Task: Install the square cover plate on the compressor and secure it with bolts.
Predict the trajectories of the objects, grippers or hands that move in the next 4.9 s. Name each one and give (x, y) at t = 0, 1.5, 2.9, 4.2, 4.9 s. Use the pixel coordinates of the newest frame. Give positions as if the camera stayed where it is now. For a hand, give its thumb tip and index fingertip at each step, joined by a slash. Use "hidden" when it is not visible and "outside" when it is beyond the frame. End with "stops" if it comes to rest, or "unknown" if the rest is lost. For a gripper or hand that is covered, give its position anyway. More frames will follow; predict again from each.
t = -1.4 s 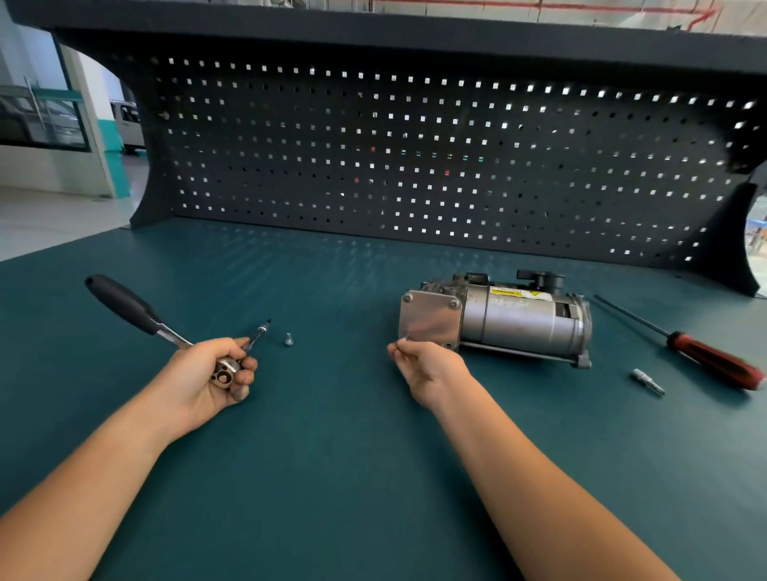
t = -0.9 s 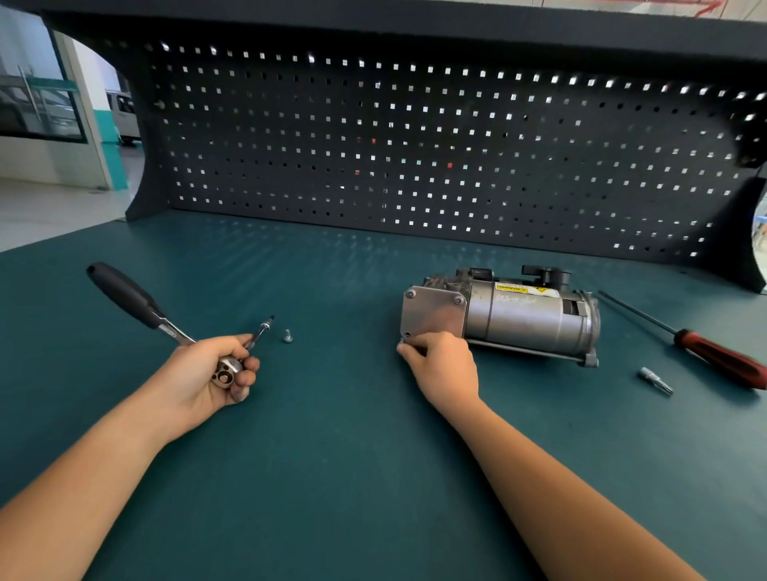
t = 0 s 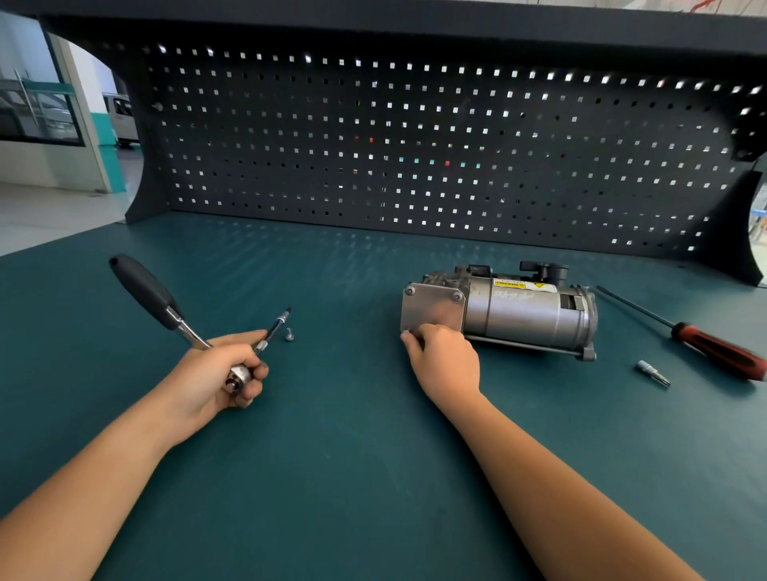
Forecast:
ratchet wrench with black grip and extension bit: (189, 333) (302, 349) (360, 352) (386, 378) (393, 366)
left hand: (257, 359)/(279, 335) (348, 390)/(381, 359) (397, 359)/(404, 366) (396, 353)/(374, 322) (399, 353)/(384, 332)
right hand: (406, 325)/(415, 339) (412, 326)/(414, 338) (386, 338)/(397, 348) (382, 332)/(384, 343) (380, 332)/(383, 343)

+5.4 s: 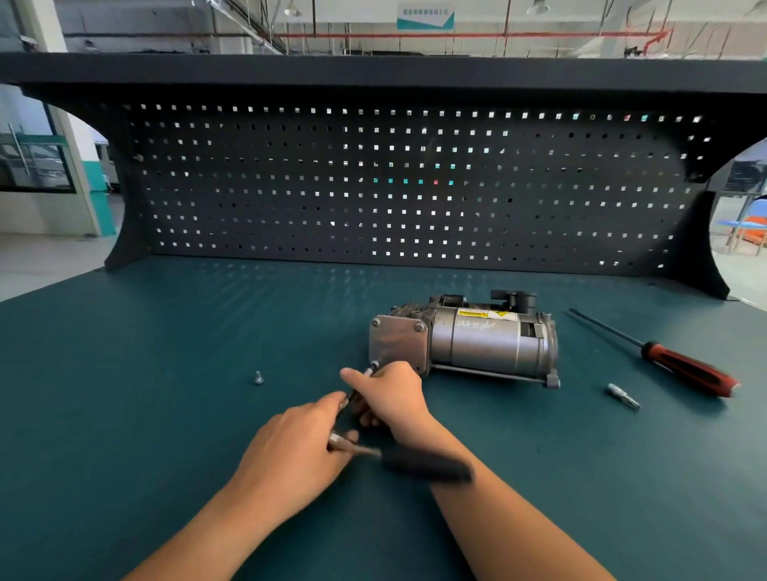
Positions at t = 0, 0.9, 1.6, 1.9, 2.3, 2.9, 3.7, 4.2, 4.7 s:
ratchet wrench with black grip and extension bit: (366, 452) (331, 384) (346, 384) (276, 385) (352, 398) (372, 439) (313, 367) (364, 448) (282, 366)
left hand: (351, 419)/(346, 406) (356, 381)/(356, 403) (353, 390)/(350, 374) (343, 397)/(347, 391) (359, 398)/(351, 377) (352, 416)/(361, 375) (341, 375)/(343, 387) (353, 419)/(352, 390) (329, 388)/(328, 396)
right hand: (345, 367)/(355, 399) (359, 370)/(361, 387) (351, 370)/(354, 377) (350, 364)/(351, 384) (353, 368)/(356, 385) (351, 367)/(356, 391) (356, 367)/(359, 389) (347, 364)/(353, 398) (353, 368)/(351, 390)

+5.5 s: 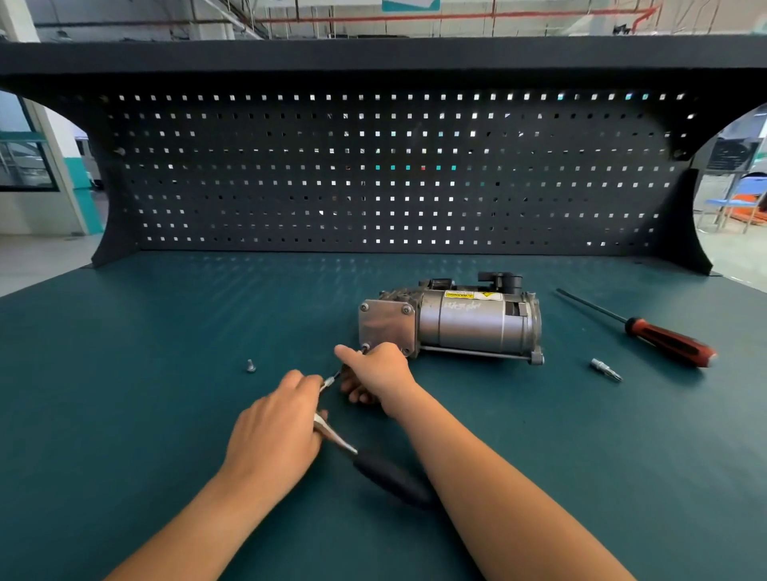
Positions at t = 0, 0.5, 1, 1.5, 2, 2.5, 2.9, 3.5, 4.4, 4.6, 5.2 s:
ratchet wrench with black grip and extension bit: (340, 442) (253, 377) (254, 386) (309, 374) (272, 361) (304, 352) (290, 345) (260, 371) (264, 365) (265, 368) (284, 402)
left hand: (322, 397)/(316, 387) (311, 362)/(333, 383) (316, 365)/(345, 385) (335, 402)/(345, 393) (328, 397)/(340, 384) (321, 384)/(339, 375) (324, 387)/(341, 372) (337, 390)/(354, 377) (327, 383)/(349, 389) (328, 384)/(350, 393) (356, 399)/(367, 426)
right hand: (338, 350)/(343, 376) (347, 352)/(342, 370) (347, 355)/(351, 371) (344, 349)/(349, 380) (421, 336)/(443, 271) (435, 352)/(438, 288) (435, 350)/(437, 288) (438, 353)/(435, 284) (428, 328)/(438, 279) stops

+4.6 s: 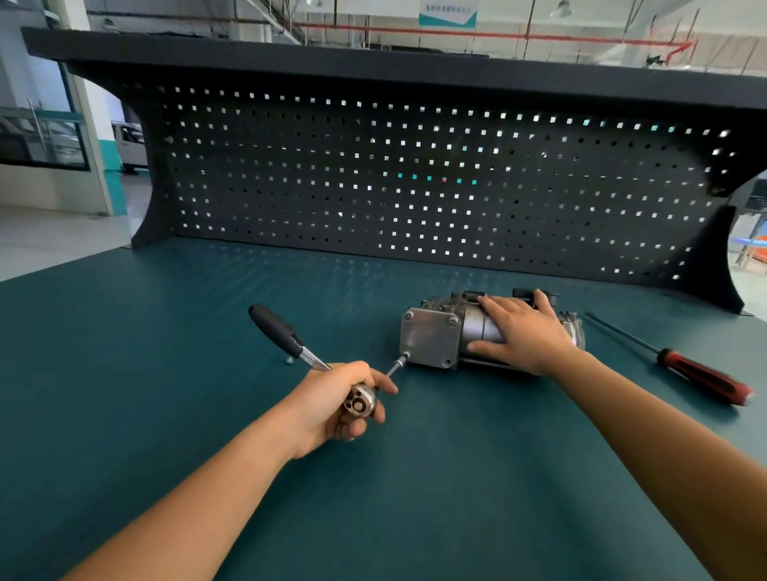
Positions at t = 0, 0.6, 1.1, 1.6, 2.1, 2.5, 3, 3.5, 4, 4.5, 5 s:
ratchet wrench with black grip and extension bit: (314, 361) (335, 396) (342, 407) (352, 420) (341, 414) (349, 465) (187, 327) (188, 338) (233, 353) stops
small silver bolt: (405, 356) (410, 363) (411, 364) (414, 369) (412, 367) (409, 359) stops
small silver bolt: (289, 359) (289, 359) (289, 359) (289, 359) (289, 359) (289, 359) (289, 359) (367, 373) (452, 387) (451, 375) (452, 371)
left hand: (372, 383)/(395, 394) (404, 400)/(414, 428) (413, 406)/(428, 437) (415, 413)/(432, 445) (415, 410)/(424, 436) (456, 487)/(457, 525) (246, 332)/(255, 335) (251, 341)/(258, 346) (279, 365)/(289, 376) stops
right hand: (465, 340)/(477, 292) (469, 342)/(481, 290) (469, 343)/(481, 289) (471, 345)/(480, 290) (471, 347)/(480, 292) (469, 343)/(480, 291) (362, 355)/(366, 360) (288, 345)/(298, 355) (447, 395)/(445, 385) (452, 380)/(449, 370) (453, 376)/(454, 375)

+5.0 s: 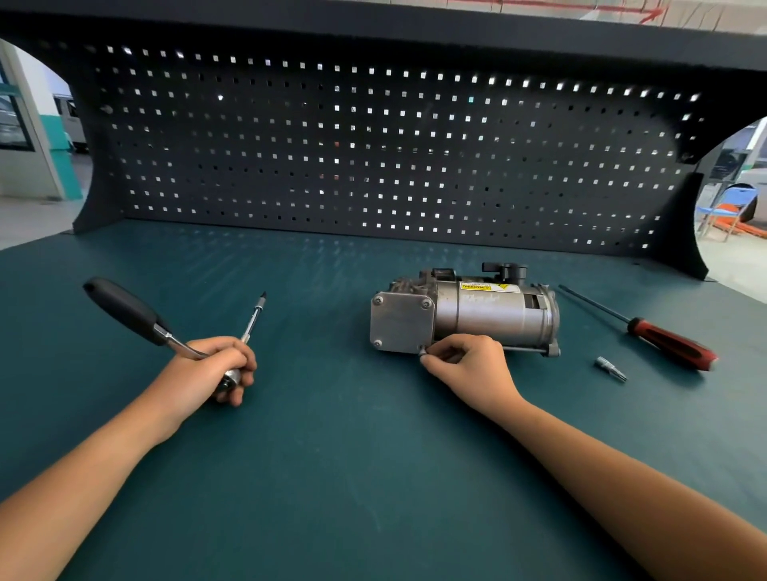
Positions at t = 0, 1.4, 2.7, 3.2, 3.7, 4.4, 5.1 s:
ratchet wrench with black grip and extension bit: (180, 346) (331, 386) (430, 420) (300, 378) (409, 388) (321, 380) (353, 368)
small silver bolt: (423, 352) (426, 348) (441, 353) hidden hidden (444, 352) (448, 349)
left hand: (239, 357)/(249, 371) (381, 426)/(387, 444) (421, 397)/(419, 379) (368, 353)/(374, 372) (409, 407)/(416, 382) (412, 387)/(420, 359) (388, 414)/(434, 399)
right hand: (424, 356)/(426, 356) (422, 352)/(417, 350) (396, 351)/(413, 383) (401, 347)/(407, 360) (407, 364)/(403, 372) (407, 359)/(401, 367) (454, 337)/(462, 279)

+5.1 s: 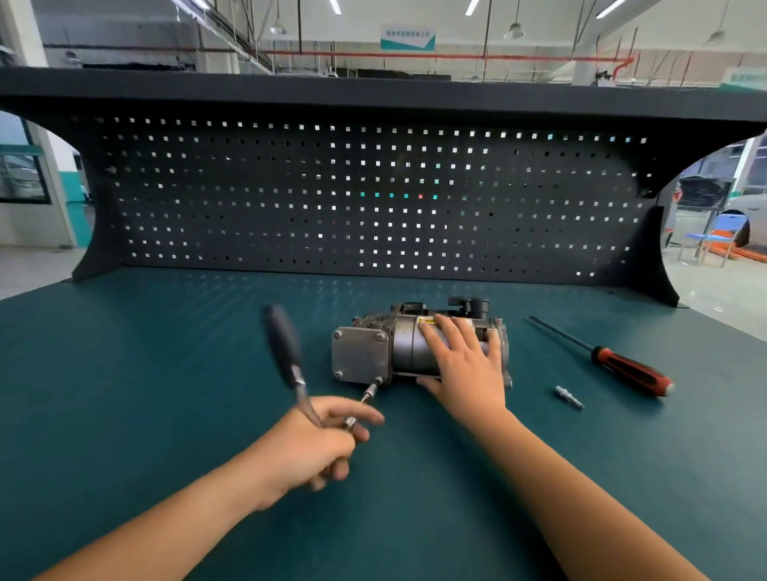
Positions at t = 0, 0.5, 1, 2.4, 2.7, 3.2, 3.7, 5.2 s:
ratchet wrench with black grip and extension bit: (304, 403) (261, 398) (323, 417) (249, 423) (356, 461) (250, 423) (345, 437) (395, 483)
left hand: (338, 446)/(381, 431) (330, 432)/(341, 406) (335, 446)/(351, 441) (325, 401)/(331, 404) (333, 423)/(348, 344) (322, 396)/(330, 397) (340, 426)/(342, 414) (367, 440)/(356, 421)
right hand: (415, 371)/(421, 314) (409, 342)/(420, 306) (413, 375)/(414, 303) (414, 374)/(425, 310) (417, 376)/(426, 310) (416, 376)/(425, 311) (417, 376)/(425, 312) (354, 386)/(374, 422)

